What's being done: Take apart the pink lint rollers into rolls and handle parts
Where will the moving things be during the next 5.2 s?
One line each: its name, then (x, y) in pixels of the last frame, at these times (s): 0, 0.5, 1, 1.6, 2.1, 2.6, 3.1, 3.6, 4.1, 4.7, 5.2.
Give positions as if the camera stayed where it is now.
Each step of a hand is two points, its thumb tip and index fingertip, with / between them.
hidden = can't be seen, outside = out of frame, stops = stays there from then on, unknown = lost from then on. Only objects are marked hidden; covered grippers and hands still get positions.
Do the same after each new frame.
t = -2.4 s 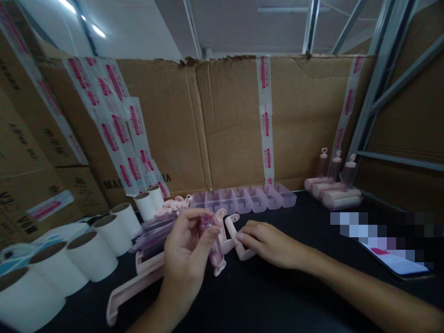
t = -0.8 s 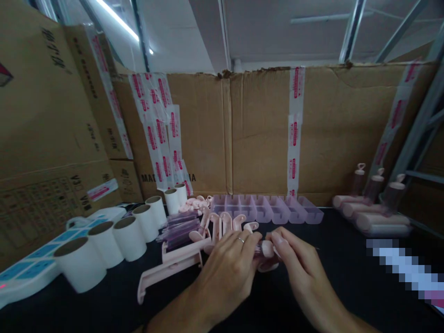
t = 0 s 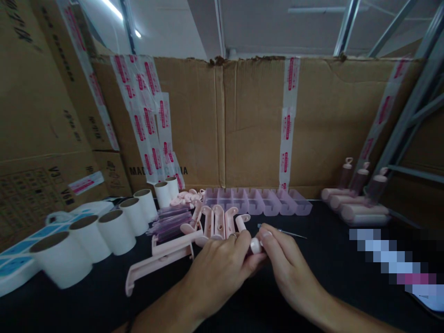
pink end cap with heart loop: (255, 245) (255, 250) (253, 256) (249, 272) (251, 276) (254, 293) (257, 260) (255, 267) (259, 276) (260, 227) (257, 227)
left hand: (262, 255)/(249, 255) (263, 263)/(253, 265) (264, 267)/(260, 291) (265, 294)/(253, 320) (266, 314)/(251, 324) outside/(235, 316) (270, 279)/(256, 289) (273, 289)/(269, 311) (270, 307)/(243, 305) (192, 199)/(193, 197) (190, 211)/(189, 208)
right hand: (260, 232)/(262, 255) (259, 238)/(256, 266) (258, 247)/(257, 278) (257, 270)/(255, 296) (260, 280)/(262, 297) (268, 299)/(273, 308) (264, 255)/(270, 278) (262, 267)/(268, 292) (272, 278)/(272, 289) (265, 223)/(267, 232) (262, 226)/(263, 231)

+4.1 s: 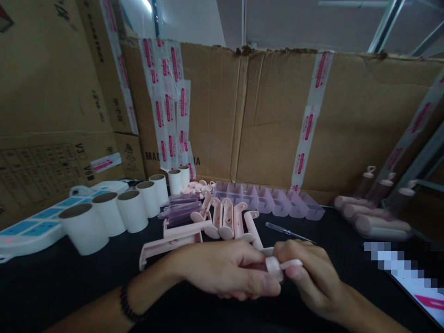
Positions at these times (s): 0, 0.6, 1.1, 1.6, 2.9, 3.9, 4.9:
pink end cap with heart loop: (275, 267) (275, 222) (271, 221) (254, 203) hidden hidden hidden
pink lint roller with white roll: (383, 226) (383, 226) (383, 226) (383, 226) (383, 226) (383, 226) (346, 217)
translucent purple roller cover: (384, 233) (384, 233) (384, 233) (384, 233) (384, 233) (384, 233) (342, 225)
left hand: (291, 298)/(256, 293) (205, 186)/(205, 185) (200, 199)/(199, 196) (202, 183)/(204, 186) (184, 171)/(189, 175) (188, 166)/(191, 169) (195, 172)/(200, 176)
right hand: (290, 271)/(285, 283) (280, 218)/(281, 228) (277, 221)/(277, 226) (262, 204)/(263, 203) (206, 172)/(210, 168) (407, 203)/(411, 201) (347, 214)/(355, 215)

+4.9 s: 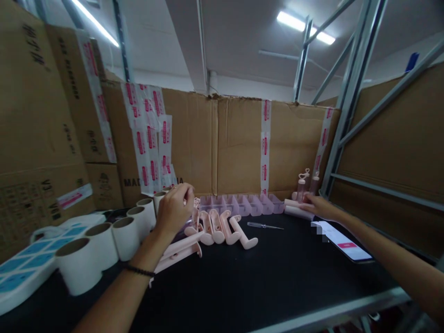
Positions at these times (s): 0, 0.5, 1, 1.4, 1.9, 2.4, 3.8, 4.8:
pink lint roller with white roll: (299, 207) (277, 201) (250, 204) (216, 194) (220, 193) (226, 194) (252, 215) (269, 192)
translucent purple roller cover: (298, 214) (273, 212) (246, 215) (255, 208) (289, 195) hidden (285, 202) (285, 202)
left hand: (190, 192)/(194, 195) (229, 204)/(231, 200) (228, 201)/(228, 206) (202, 191)/(202, 195) (204, 190)/(202, 195) (211, 190)/(209, 197) (228, 196)/(224, 201) (213, 196)/(204, 199)
right hand: (300, 206)/(305, 205) (279, 204)/(279, 203) (247, 188)/(241, 194) (251, 200)/(250, 193) (291, 194)/(297, 189) unknown

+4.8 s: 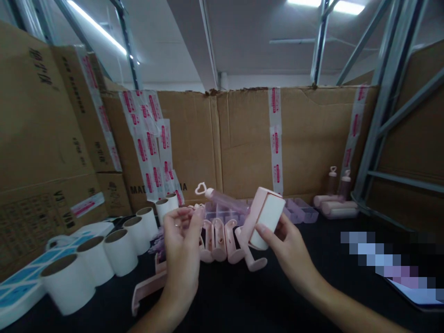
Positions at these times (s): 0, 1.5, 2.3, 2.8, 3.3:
pink lint roller with white roll: (263, 218) (248, 265) (251, 269) (257, 285) (260, 296)
left hand: (201, 211)/(194, 213) (263, 286)/(253, 252) (262, 286)/(253, 242) (254, 280)/(257, 258) (253, 283)/(259, 268)
right hand: (257, 226)/(259, 213) (260, 286)/(251, 248) (257, 293)/(264, 256) (254, 303)/(272, 271) (252, 326)/(276, 282)

